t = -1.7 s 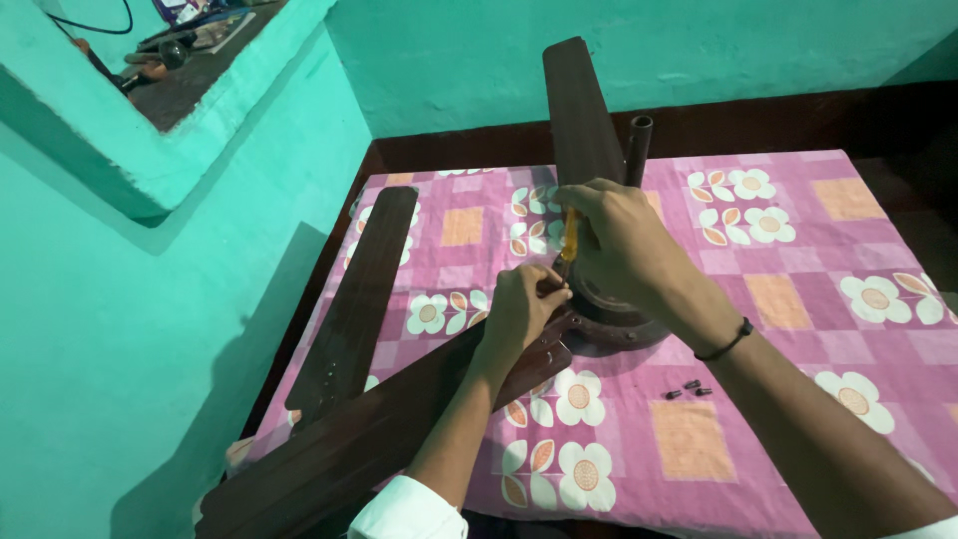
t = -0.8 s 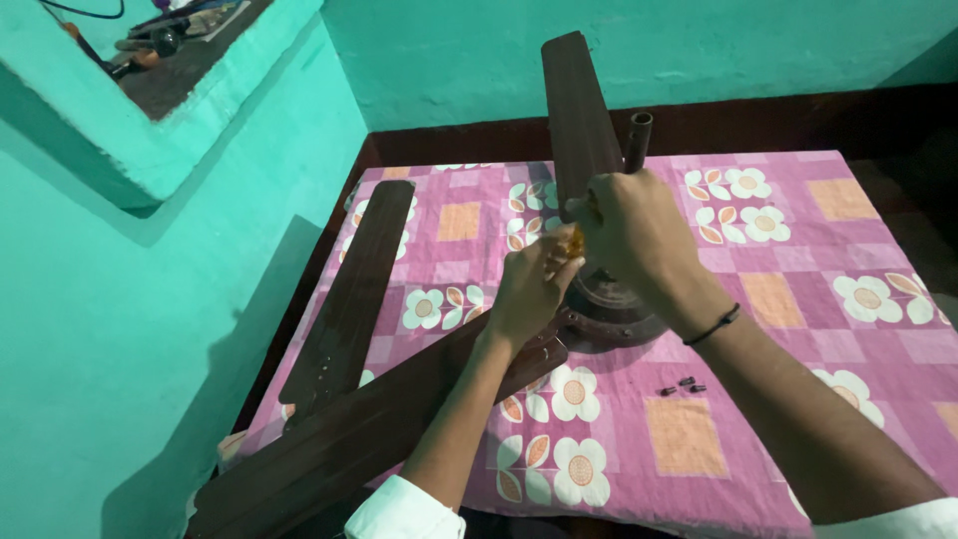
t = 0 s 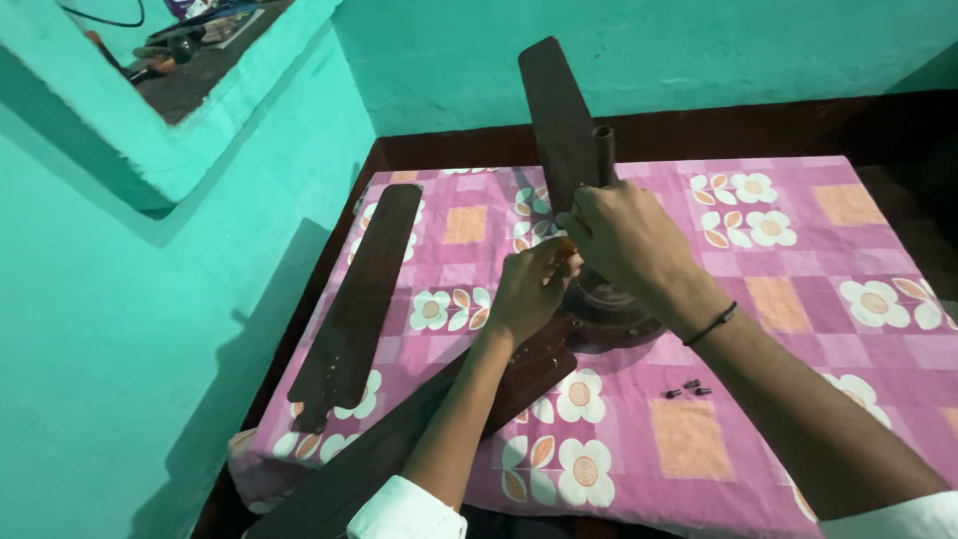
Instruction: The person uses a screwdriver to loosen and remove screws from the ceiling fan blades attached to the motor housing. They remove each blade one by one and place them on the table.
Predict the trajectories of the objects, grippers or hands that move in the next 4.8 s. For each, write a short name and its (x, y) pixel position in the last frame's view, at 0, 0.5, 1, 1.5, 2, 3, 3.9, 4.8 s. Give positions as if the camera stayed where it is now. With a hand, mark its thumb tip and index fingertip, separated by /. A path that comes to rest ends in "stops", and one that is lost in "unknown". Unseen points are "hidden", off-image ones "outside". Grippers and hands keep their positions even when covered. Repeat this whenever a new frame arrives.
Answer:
right hand: (564, 220)/(585, 222) (550, 212)/(580, 218) (562, 212)/(583, 227) (573, 238)/(560, 215) (556, 222)/(592, 228) (555, 226)/(580, 224) (570, 225)/(593, 230) (574, 240)/(563, 219)

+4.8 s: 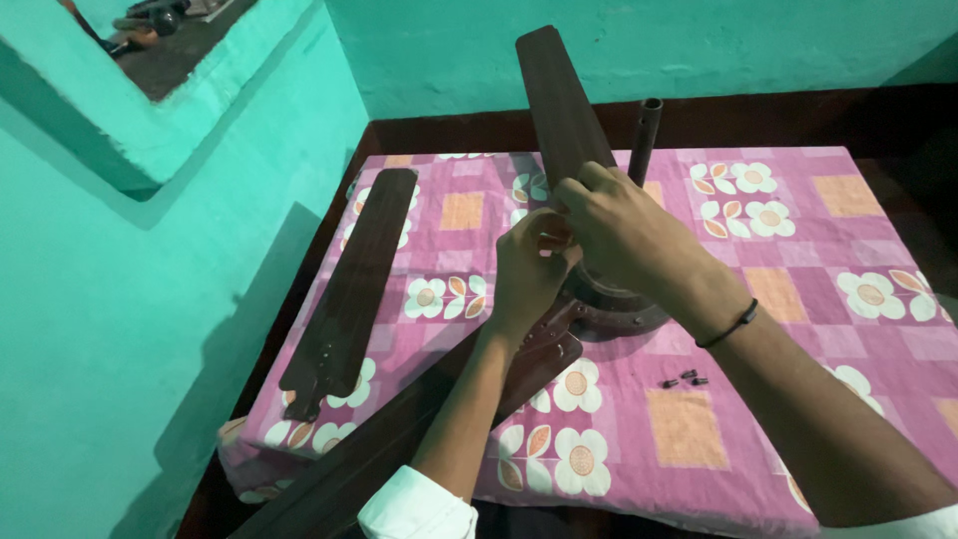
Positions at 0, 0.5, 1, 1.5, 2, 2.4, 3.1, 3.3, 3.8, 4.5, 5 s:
left hand: (585, 241)/(573, 224) (584, 242)/(574, 217) (580, 247)/(573, 220) (572, 246)/(583, 223) (574, 253)/(578, 236) (579, 246)/(578, 229) (586, 248)/(574, 234) (586, 247)/(576, 230) (580, 253)/(585, 250) (583, 254)/(584, 233) (587, 256)/(574, 234)
right hand: (580, 230)/(570, 208) (584, 223)/(585, 203) (566, 227)/(559, 206) (569, 217)/(597, 208) (575, 228)/(570, 211) (570, 216)/(582, 210) (570, 227)/(569, 203) (564, 209)/(591, 218) (565, 203)/(606, 234) (596, 232)/(592, 229) (585, 243)/(568, 248)

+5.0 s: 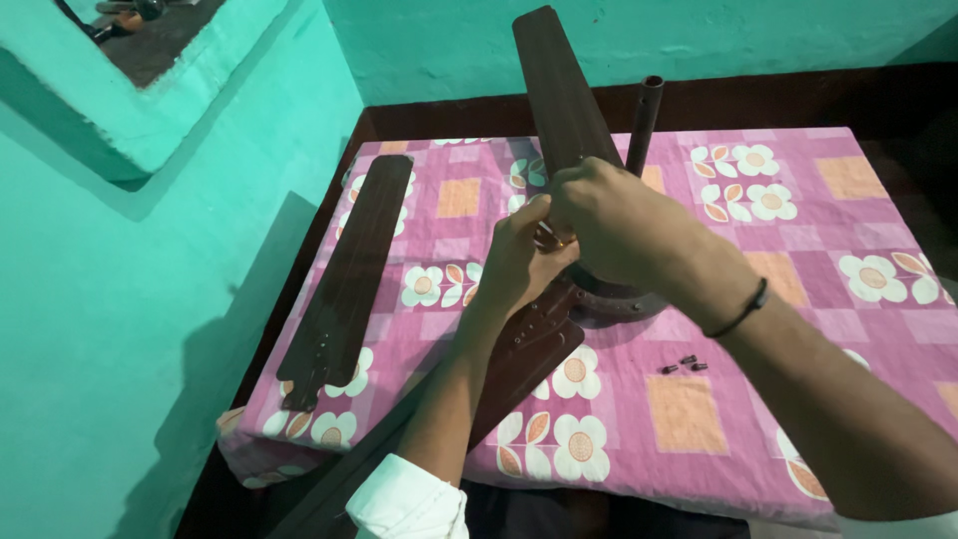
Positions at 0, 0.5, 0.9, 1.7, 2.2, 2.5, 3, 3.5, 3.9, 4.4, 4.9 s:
yellow-handled screwdriver: (563, 234) (560, 231) (582, 224) (574, 236) (570, 235) (570, 233) (571, 210) (573, 216) (573, 224) stops
right hand: (583, 228)/(565, 233) (584, 222)/(581, 210) (578, 224)/(568, 195) (586, 218)/(599, 206) (591, 227)/(599, 194) (582, 221)/(571, 195) (563, 194)/(598, 196) (582, 203)/(567, 188) (573, 180)/(583, 172) (560, 196)/(583, 175) (566, 191)/(587, 176)

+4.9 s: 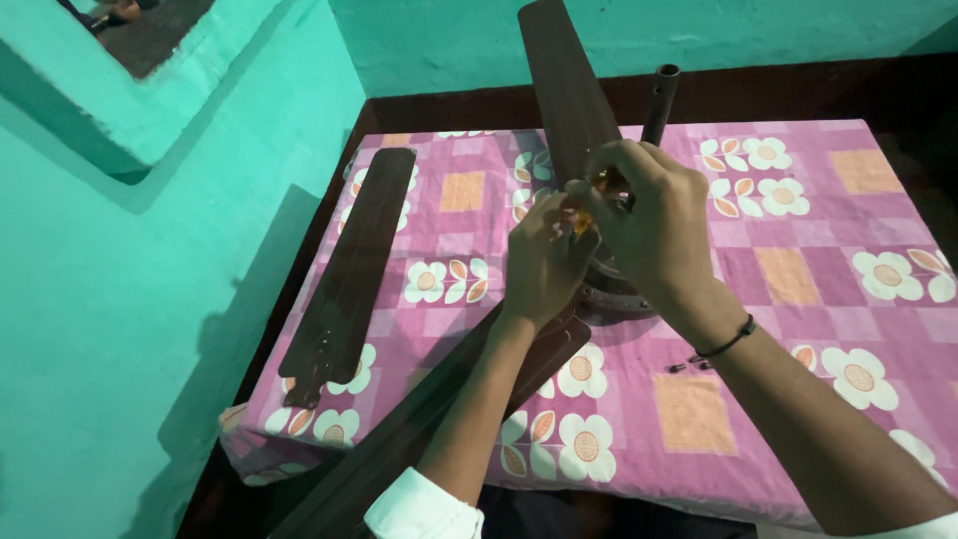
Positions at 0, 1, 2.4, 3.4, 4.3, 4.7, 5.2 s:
yellow-handled screwdriver: (582, 223) (582, 221) (589, 211) (585, 200) (586, 209) (584, 218) (593, 216)
left hand: (600, 221)/(581, 208) (597, 227)/(587, 217) (593, 228)/(583, 221) (583, 232)/(578, 205) (591, 218)/(586, 200) (591, 241)/(581, 222) (579, 272)/(568, 264)
right hand: (575, 187)/(596, 172) (581, 189)/(610, 175) (597, 183)/(595, 149) (577, 190)/(589, 172) (590, 184)/(601, 164) (591, 186)/(608, 166) (607, 188)/(602, 155)

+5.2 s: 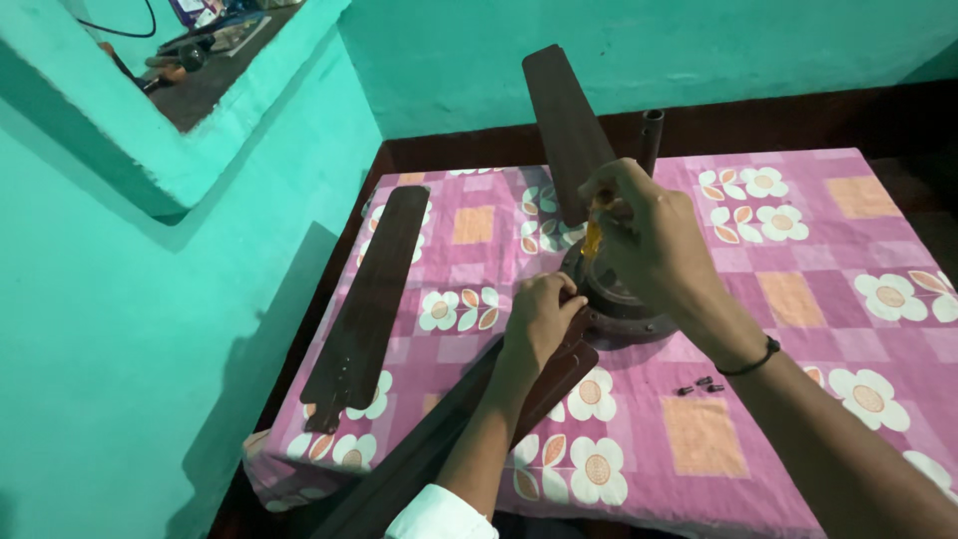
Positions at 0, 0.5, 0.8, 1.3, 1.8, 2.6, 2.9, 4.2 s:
yellow-handled screwdriver: (591, 243) (631, 240) (657, 265) (677, 273) (662, 287) hidden hidden (543, 434)
dark brown fan blade: (442, 445) (442, 445) (442, 445) (442, 445) (446, 442) (410, 381) (407, 337) (402, 260)
small dark screw: (579, 296) (640, 319) (681, 380) stops
left hand: (584, 296)/(573, 289) (641, 322)/(629, 320) (687, 385)/(688, 374) (670, 368)/(664, 356) (572, 408)/(530, 320) (541, 409)/(551, 322) (524, 397)/(536, 306) (406, 306)/(366, 265)
right hand: (604, 217)/(596, 187) (633, 177)/(636, 156) (647, 192)/(652, 164) (668, 203)/(666, 178) (649, 216)/(642, 195) (555, 311)/(549, 297) (556, 306)/(545, 299) (484, 377)/(475, 380)

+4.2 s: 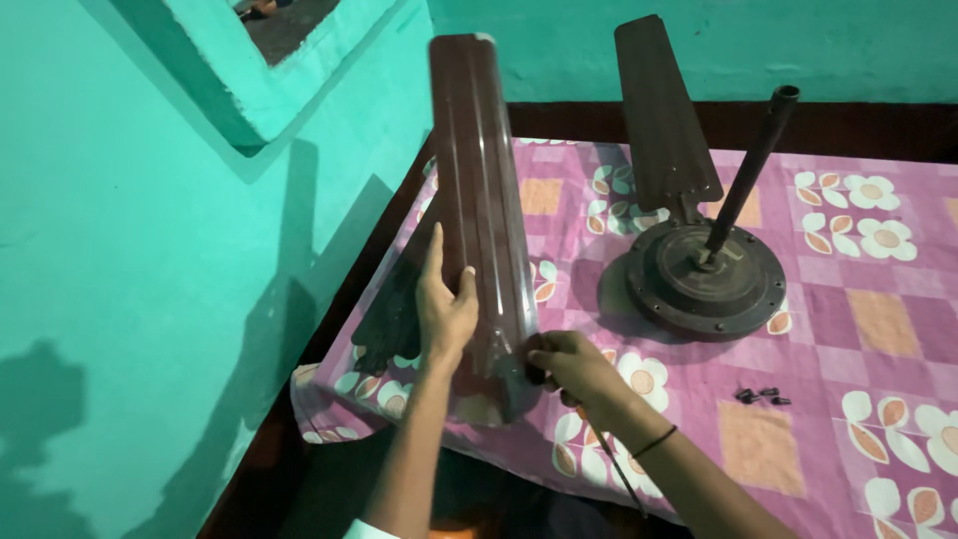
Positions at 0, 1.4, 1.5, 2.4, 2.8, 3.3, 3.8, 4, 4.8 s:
yellow-handled screwdriver: (590, 424) (504, 331) (502, 330) (509, 319) (543, 278) (599, 229) (667, 205) (672, 202) (816, 243)
dark brown fan blade: (479, 225) (433, 241) (432, 243) (435, 242) (427, 252) stops
left hand: (471, 272)/(437, 226) (410, 260)/(404, 229) (412, 261)/(404, 232) (418, 252)/(405, 237) (514, 217)/(513, 213) (584, 215)/(587, 202) (628, 221)/(635, 207) (627, 215)/(638, 202) (755, 200)/(741, 181)
right hand: (537, 356)/(526, 358) (459, 279)/(463, 286) (457, 280)/(461, 286) (473, 254)/(476, 273) (521, 195)/(516, 223) (597, 147)/(588, 181) (657, 129)/(637, 164) (653, 151)/(647, 168) (826, 162)/(817, 188)

